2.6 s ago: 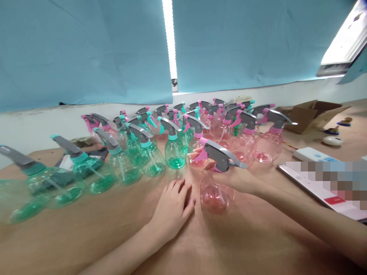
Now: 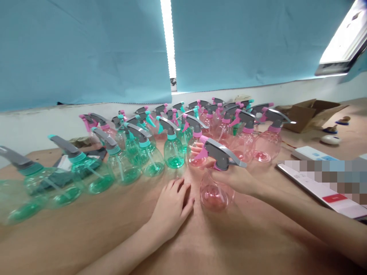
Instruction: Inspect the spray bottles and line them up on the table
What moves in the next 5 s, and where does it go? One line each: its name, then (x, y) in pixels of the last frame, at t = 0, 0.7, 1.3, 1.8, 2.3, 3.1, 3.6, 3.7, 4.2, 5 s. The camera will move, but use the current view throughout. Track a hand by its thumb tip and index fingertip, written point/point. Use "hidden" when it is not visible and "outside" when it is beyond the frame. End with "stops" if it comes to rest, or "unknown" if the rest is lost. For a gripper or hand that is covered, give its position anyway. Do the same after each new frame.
right hand: (208, 170)/(206, 169) (208, 170)/(195, 157) (208, 171)/(199, 167) (210, 170)/(206, 169) (212, 172)/(199, 162) (209, 171)/(195, 160) (206, 169)/(198, 168) (205, 169)/(197, 166) (211, 171)/(194, 157) (210, 171)/(200, 161)

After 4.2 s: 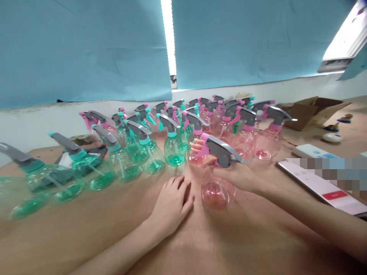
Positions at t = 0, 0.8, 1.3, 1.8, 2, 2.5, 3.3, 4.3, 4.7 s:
right hand: (211, 168)/(194, 154) (210, 168)/(200, 158) (210, 167)/(206, 169) (209, 167)/(203, 161) (211, 168)/(204, 162) (212, 168)/(211, 169) (211, 167)/(210, 168) (208, 167)/(193, 155) (200, 165)/(196, 151)

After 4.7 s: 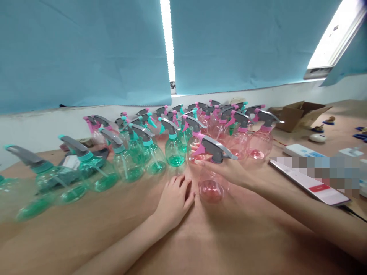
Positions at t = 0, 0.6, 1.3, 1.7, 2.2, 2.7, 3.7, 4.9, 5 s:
pink spray bottle with grey head: (214, 170) (213, 173) (224, 146) (218, 142) (216, 137) stops
pink spray bottle with grey head: (240, 137) (240, 137) (240, 137) (240, 137) (240, 137) (240, 137) (240, 132) (195, 194) (193, 194)
left hand: (192, 191)/(192, 183) (192, 192)/(192, 185) (192, 191)/(191, 183) (191, 191)/(192, 181) (191, 189)/(192, 180) (192, 188)/(193, 179) (233, 179)/(233, 170) (203, 227)/(196, 190) (199, 229)/(191, 193)
right hand: (200, 162)/(196, 151) (205, 183)/(223, 179) (217, 151)/(226, 139) (212, 145)/(221, 134) (210, 140)/(219, 131) (222, 146)/(224, 135) (234, 136)/(237, 133) (183, 191)/(173, 171) (184, 189)/(172, 171)

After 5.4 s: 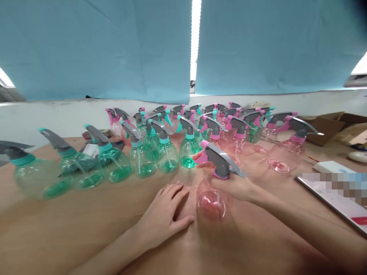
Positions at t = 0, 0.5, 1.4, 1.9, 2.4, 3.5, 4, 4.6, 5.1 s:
right hand: (212, 181)/(197, 167) (215, 178)/(199, 170) (212, 177)/(196, 161) (212, 178)/(199, 167) (211, 178)/(195, 158) (215, 179)/(205, 173) (212, 179)/(195, 149) (210, 177)/(195, 146) (212, 177)/(195, 150)

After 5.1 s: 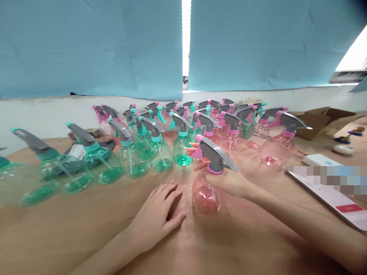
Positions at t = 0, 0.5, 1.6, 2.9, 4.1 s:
right hand: (205, 175)/(188, 148) (205, 175)/(196, 163) (201, 174)/(190, 159) (204, 174)/(200, 170) (207, 177)/(192, 169)

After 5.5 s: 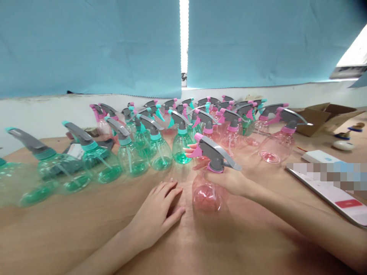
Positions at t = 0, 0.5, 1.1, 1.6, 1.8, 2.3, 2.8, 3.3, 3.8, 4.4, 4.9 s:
pink spray bottle with grey head: (212, 177) (212, 178) (212, 178) (211, 178) (208, 177) (215, 178) (281, 186) (263, 148) (252, 136) (253, 132) (255, 132)
left hand: (183, 207)/(184, 191) (183, 208)/(184, 192) (183, 208)/(184, 191) (183, 208)/(184, 192) (183, 208)/(184, 191) (182, 207)/(183, 191) (195, 204)/(198, 192) (230, 188)/(234, 180) (233, 186)/(238, 178) (233, 185)/(236, 177) (236, 184)/(242, 178)
right hand: (206, 174)/(193, 170) (209, 174)/(194, 164) (204, 174)/(189, 163) (200, 172)/(186, 157) (198, 171)/(185, 161) (206, 171)/(197, 145) (273, 175)/(265, 168) (261, 137)/(268, 143) (251, 127)/(256, 133) (257, 122)/(260, 131) (296, 141)/(303, 141)

